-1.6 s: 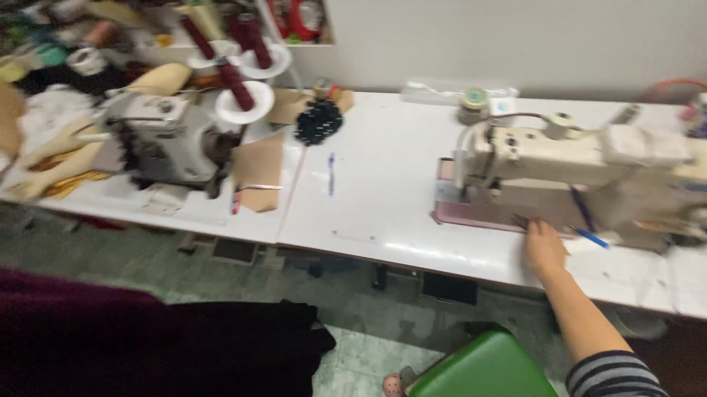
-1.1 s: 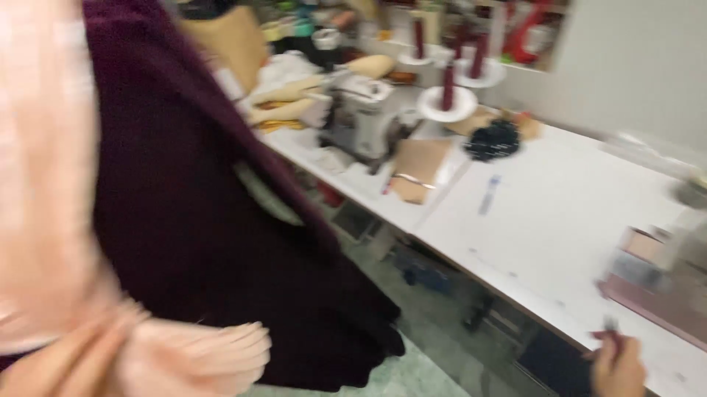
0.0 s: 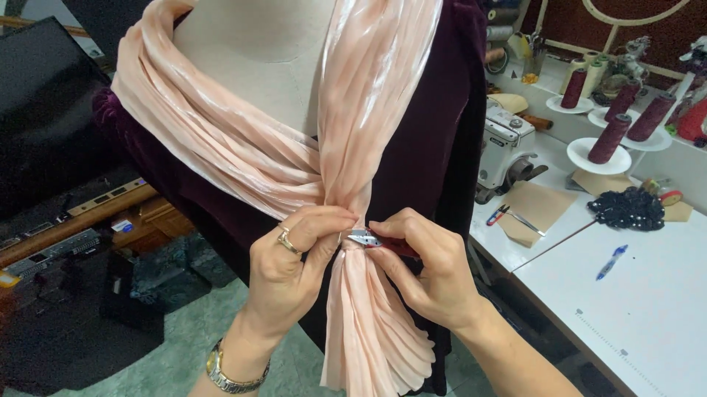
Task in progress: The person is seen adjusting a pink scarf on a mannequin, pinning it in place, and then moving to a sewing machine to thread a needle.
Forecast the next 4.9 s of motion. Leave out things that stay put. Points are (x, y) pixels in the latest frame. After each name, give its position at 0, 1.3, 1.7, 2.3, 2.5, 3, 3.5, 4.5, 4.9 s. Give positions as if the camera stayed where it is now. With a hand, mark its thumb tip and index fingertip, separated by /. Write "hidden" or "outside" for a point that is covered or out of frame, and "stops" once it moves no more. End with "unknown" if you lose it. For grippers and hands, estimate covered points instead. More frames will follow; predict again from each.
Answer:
red thread snips: (378, 240) outside outside hidden hidden hidden hidden hidden hidden
pink pleated scarf: (334, 176) hidden hidden (341, 197) (341, 197) (313, 202) (320, 202) (328, 201) (318, 201)
left hand: (341, 230)/(351, 225) outside outside (335, 334)/(338, 340) (297, 296)/(300, 281) (265, 251)/(264, 271) (234, 251)/(240, 238) (187, 173)/(183, 177) (168, 173)/(165, 163)
right hand: (371, 248)/(377, 232) outside outside unknown

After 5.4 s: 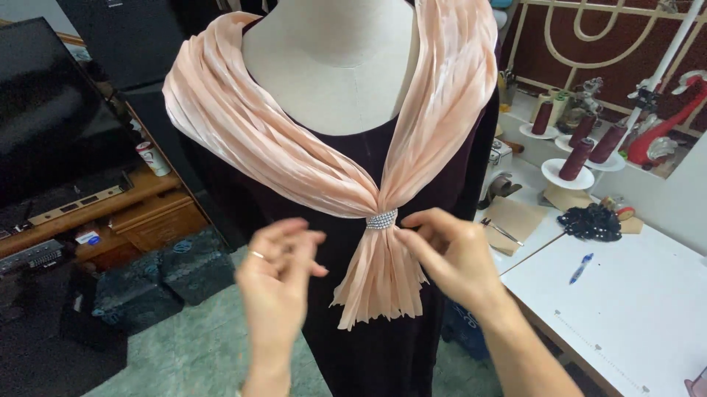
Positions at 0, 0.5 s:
left hand: (308, 238)/(301, 226) (371, 256)/(357, 241)
right hand: (398, 231)/(402, 228) (388, 229)/(393, 239)

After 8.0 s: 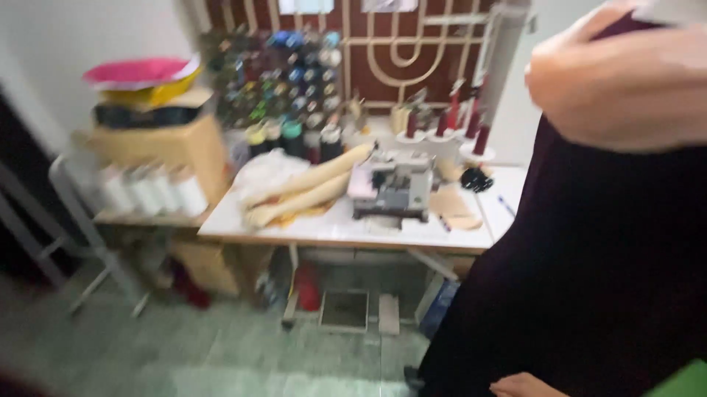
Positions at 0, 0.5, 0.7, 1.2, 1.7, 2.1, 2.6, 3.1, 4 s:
pink pleated scarf: (619, 94) (619, 94) (619, 94) (568, 63) (575, 67) (608, 85) (611, 91) (648, 97) (624, 87)
right hand: (496, 390)/(517, 394) (500, 228)/(495, 216) (588, 170)/(585, 157) outside outside (582, 42)/(635, 44) (580, 93)/(638, 55) (628, 83)/(636, 70) (546, 47)/(553, 43)

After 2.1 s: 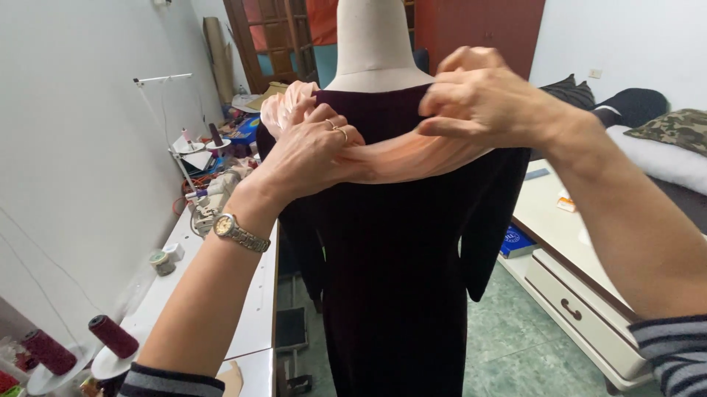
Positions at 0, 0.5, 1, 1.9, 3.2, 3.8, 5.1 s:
pink pleated scarf: (392, 158) (391, 160) (393, 151) (392, 153) (382, 154) (385, 151) (370, 144)
left hand: (370, 167)/(361, 146) (354, 166)/(348, 127) (364, 156)/(345, 158) (303, 122)/(299, 132) (347, 281)/(345, 283) (363, 287)/(361, 291) (452, 293)/(454, 299)
right hand: (424, 135)/(426, 120) (442, 165)/(432, 125) (443, 141)/(441, 132) (499, 141)/(501, 135) (409, 68)/(412, 73) (400, 62)/(405, 71) (580, 324)/(582, 331)

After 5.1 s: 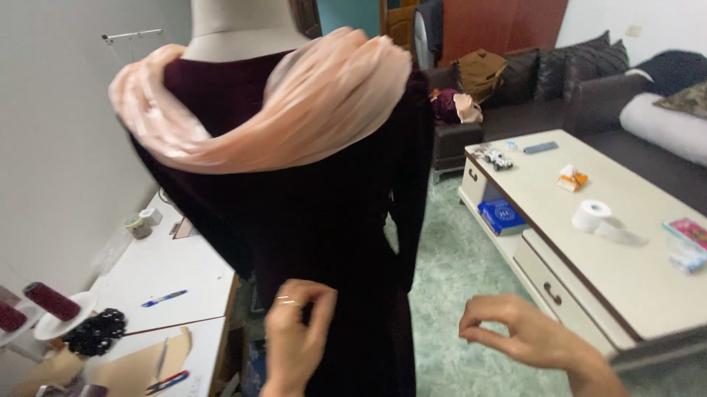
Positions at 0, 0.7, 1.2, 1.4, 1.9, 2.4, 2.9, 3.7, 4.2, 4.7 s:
left hand: (325, 292)/(325, 299) (449, 275)/(464, 282) unknown
right hand: (462, 333)/(466, 340) (536, 244)/(540, 251) (494, 183)/(498, 189) (481, 160)/(486, 166) (443, 140)/(446, 144) (359, 131)/(363, 134) (283, 135)/(287, 137) (206, 141)/(207, 144) (198, 150)/(197, 149) (194, 154)/(194, 153)

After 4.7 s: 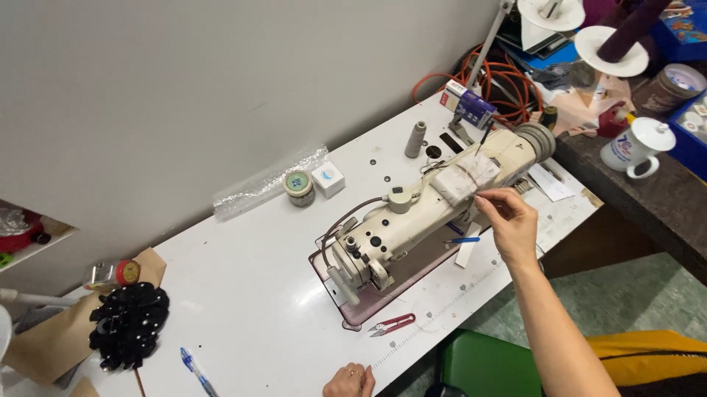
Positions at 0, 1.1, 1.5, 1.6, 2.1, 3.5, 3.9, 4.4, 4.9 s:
hand sewing needle: hidden (475, 238) (480, 312) (500, 347) (582, 364) (673, 351) outside (656, 396) (629, 365)
left hand: (367, 366)/(361, 378) (370, 368)/(362, 381) (412, 372)/(410, 382) (472, 375)/(469, 367) (589, 371)/(583, 363) unknown
right hand: (477, 199)/(478, 196) (483, 219)/(491, 221) (483, 300)/(485, 298) (500, 337)/(500, 336) (584, 363)/(581, 360) (677, 345)/(684, 347) (665, 396)/(669, 394) (658, 393)/(660, 392) (636, 354)/(637, 353)

